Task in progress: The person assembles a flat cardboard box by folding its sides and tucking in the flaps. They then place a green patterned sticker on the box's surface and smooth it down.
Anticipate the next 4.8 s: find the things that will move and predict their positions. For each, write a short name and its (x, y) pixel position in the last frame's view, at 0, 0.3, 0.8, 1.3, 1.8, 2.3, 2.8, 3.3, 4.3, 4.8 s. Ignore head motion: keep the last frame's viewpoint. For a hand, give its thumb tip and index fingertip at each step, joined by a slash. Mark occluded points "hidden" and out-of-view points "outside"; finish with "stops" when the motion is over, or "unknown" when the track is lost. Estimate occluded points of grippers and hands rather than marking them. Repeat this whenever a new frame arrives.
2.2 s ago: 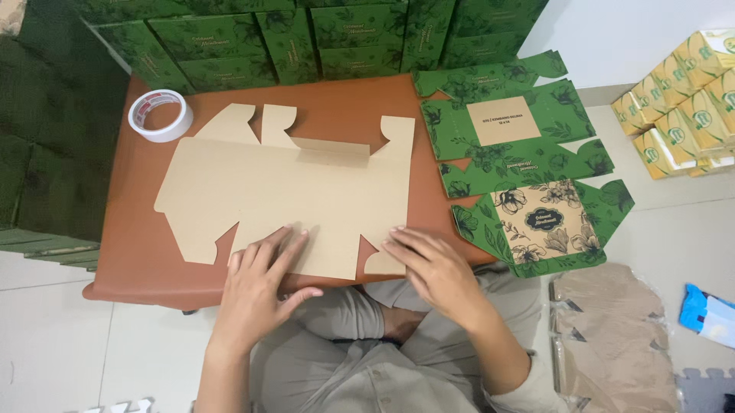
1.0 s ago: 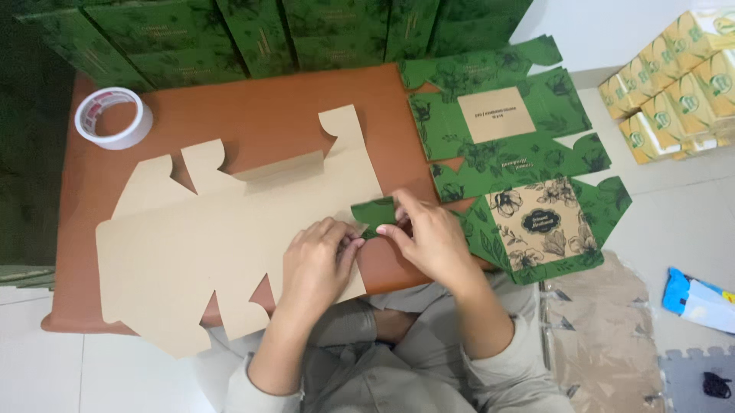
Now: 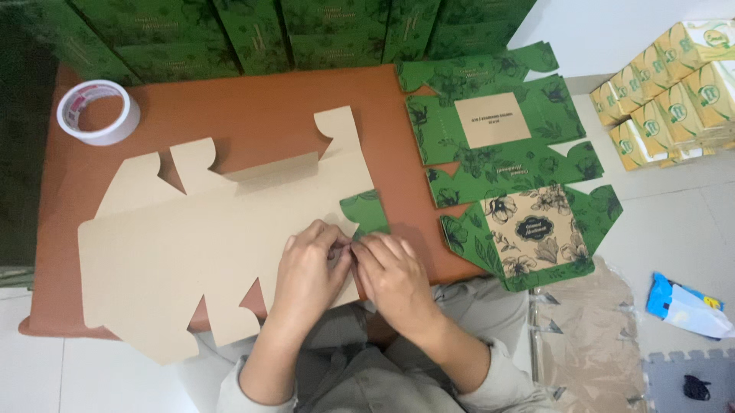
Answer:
left hand: (346, 251)/(347, 247) (342, 254)/(346, 249) (320, 319)/(324, 253) (264, 318)/(297, 274) (262, 290)/(272, 275) (268, 273)/(248, 262) (252, 269)/(252, 243) (233, 269)/(253, 252) (206, 289)/(190, 294) (201, 285)/(192, 280)
right hand: (360, 257)/(351, 246) (375, 255)/(368, 239) (348, 270)/(346, 252) (401, 229)/(395, 199) (343, 265)/(336, 256) (336, 256)/(342, 237) (338, 268)/(323, 260) (265, 301)/(256, 284) (240, 278)/(244, 274) (240, 284)/(235, 284)

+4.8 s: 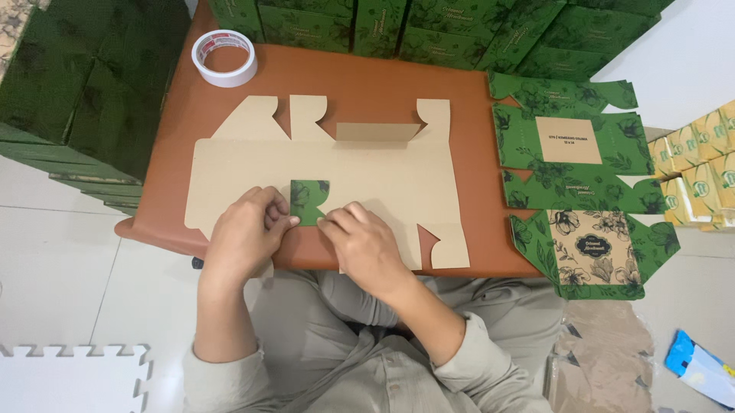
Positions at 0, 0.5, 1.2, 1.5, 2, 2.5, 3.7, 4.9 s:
die-cut cardboard box blank, brown inside and green outside: (325, 184) (325, 183) (328, 184) (326, 180) (327, 184) (326, 184) (341, 180) (364, 172)
left hand: (290, 223)/(284, 217) (272, 264)/(269, 215) (215, 239)/(228, 231) (215, 226)/(213, 230) (210, 225)/(201, 228) (198, 224)/(201, 222) (224, 235)/(235, 223) (254, 194)/(261, 194)
right hand: (329, 230)/(322, 229) (306, 230)/(297, 215) (280, 231)/(283, 234) (278, 221)/(283, 223) (282, 222)/(276, 217) (251, 251)/(251, 248) (440, 275)/(451, 233) (435, 305)/(474, 248)

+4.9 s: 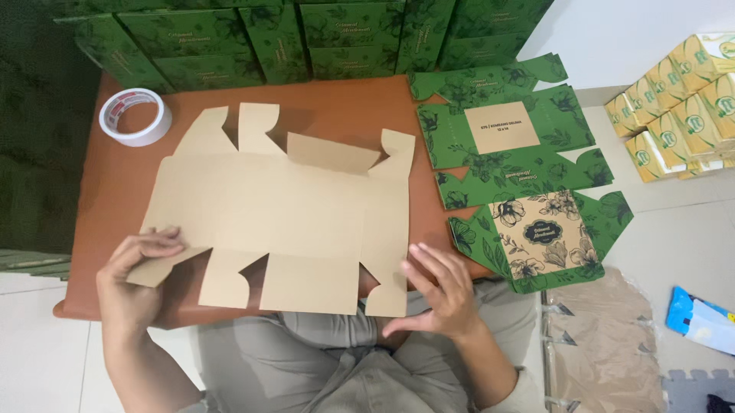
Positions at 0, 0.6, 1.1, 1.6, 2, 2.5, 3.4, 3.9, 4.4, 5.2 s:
die-cut cardboard box blank, brown inside and green outside: (281, 209) (335, 245) (361, 205) (326, 207) (324, 201) (323, 200) (313, 235) (310, 201) stops
left hand: (175, 253)/(180, 253) (151, 170)/(140, 125) (323, 322)/(333, 279) (291, 301)/(302, 295) (292, 267)/(281, 234) (318, 307)/(316, 268) (240, 315)/(264, 300) (247, 227)/(248, 224) (251, 230)/(207, 192) (259, 228)/(265, 196)
right hand: (380, 330)/(405, 265) (414, 306)/(388, 272) (373, 327)/(375, 257) (375, 288)/(373, 283) (375, 261)/(380, 230) (314, 311)/(321, 262) (398, 289)/(374, 274) (367, 184)/(353, 179) (365, 181)/(367, 161) (332, 270)/(351, 221)

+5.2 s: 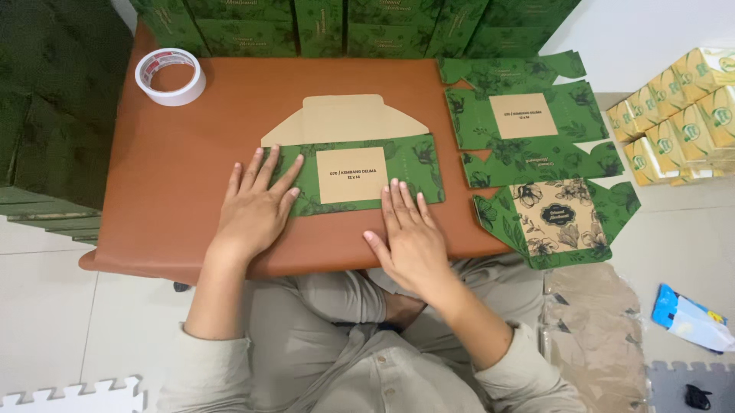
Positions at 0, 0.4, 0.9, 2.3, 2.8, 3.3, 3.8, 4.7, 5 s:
die-cut cardboard box blank, brown inside and green outside: (349, 165) (350, 165) (351, 165) (308, 192) (339, 162) (332, 160) (336, 155) stops
left hand: (295, 192)/(301, 163) (281, 185)/(303, 164) (280, 187)/(302, 163) (220, 153)/(188, 125) (354, 267)/(355, 234) (351, 256)/(350, 251) (326, 246)/(334, 250) (318, 240)/(311, 242) (306, 242)/(312, 239)
right hand: (365, 235)/(384, 191) (272, 250)/(290, 201) (399, 226)/(403, 203) (404, 260)/(368, 242) (386, 246)/(372, 214) (381, 254)/(375, 249) (384, 238)/(387, 238) (357, 256)/(364, 237) (315, 270)/(312, 247)

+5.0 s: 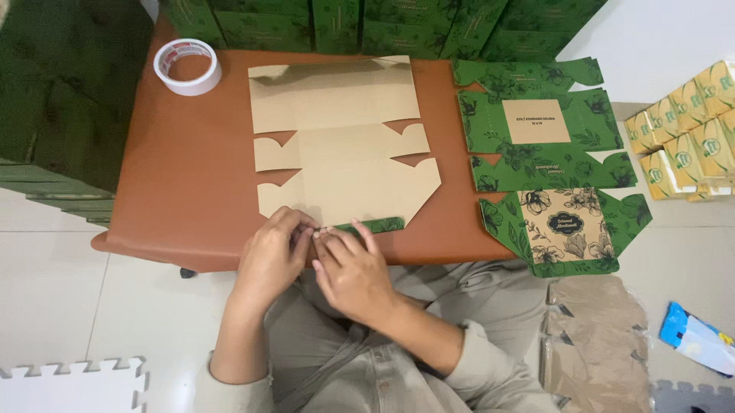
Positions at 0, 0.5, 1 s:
die-cut cardboard box blank, brown inside and green outside: (341, 149) (340, 153) (354, 187)
left hand: (309, 235)/(315, 232) (326, 279)/(319, 218) (290, 269)/(291, 219)
right hand: (315, 263)/(314, 240) (377, 271)/(369, 220) (402, 280)/(381, 275)

